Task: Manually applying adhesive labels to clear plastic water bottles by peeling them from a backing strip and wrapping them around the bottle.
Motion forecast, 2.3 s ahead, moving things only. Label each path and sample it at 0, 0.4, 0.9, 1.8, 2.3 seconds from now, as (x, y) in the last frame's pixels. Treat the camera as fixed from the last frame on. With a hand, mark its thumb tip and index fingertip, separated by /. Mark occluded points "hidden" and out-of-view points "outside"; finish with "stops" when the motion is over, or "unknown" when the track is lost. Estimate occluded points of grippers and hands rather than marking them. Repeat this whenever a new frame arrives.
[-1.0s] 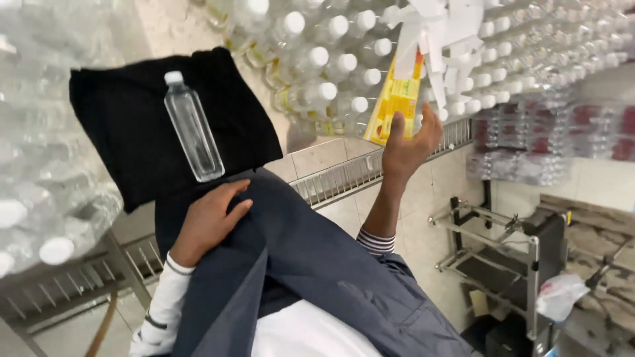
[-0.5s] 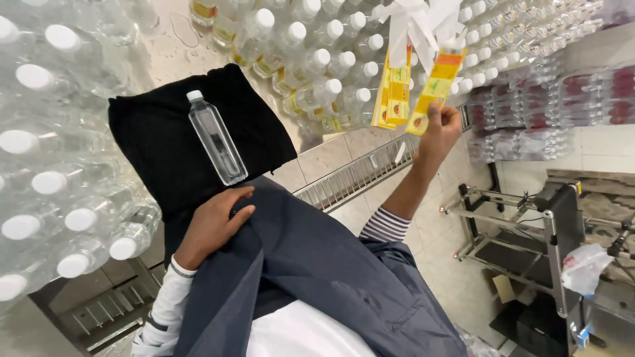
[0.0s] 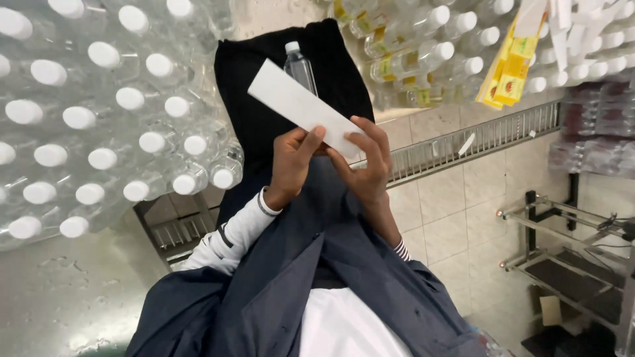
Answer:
yellow adhesive label with white backing: (305, 107) (311, 93) (309, 108) (343, 92) (376, 85)
left hand: (322, 127)/(326, 143) (350, 134)/(344, 128) (359, 124)/(355, 116) (343, 125)/(342, 125) (366, 140)/(361, 128)
right hand: (328, 146)/(347, 135) (344, 133)/(360, 111) (368, 122)/(364, 114) (380, 120)/(363, 111) (359, 134)/(360, 136)

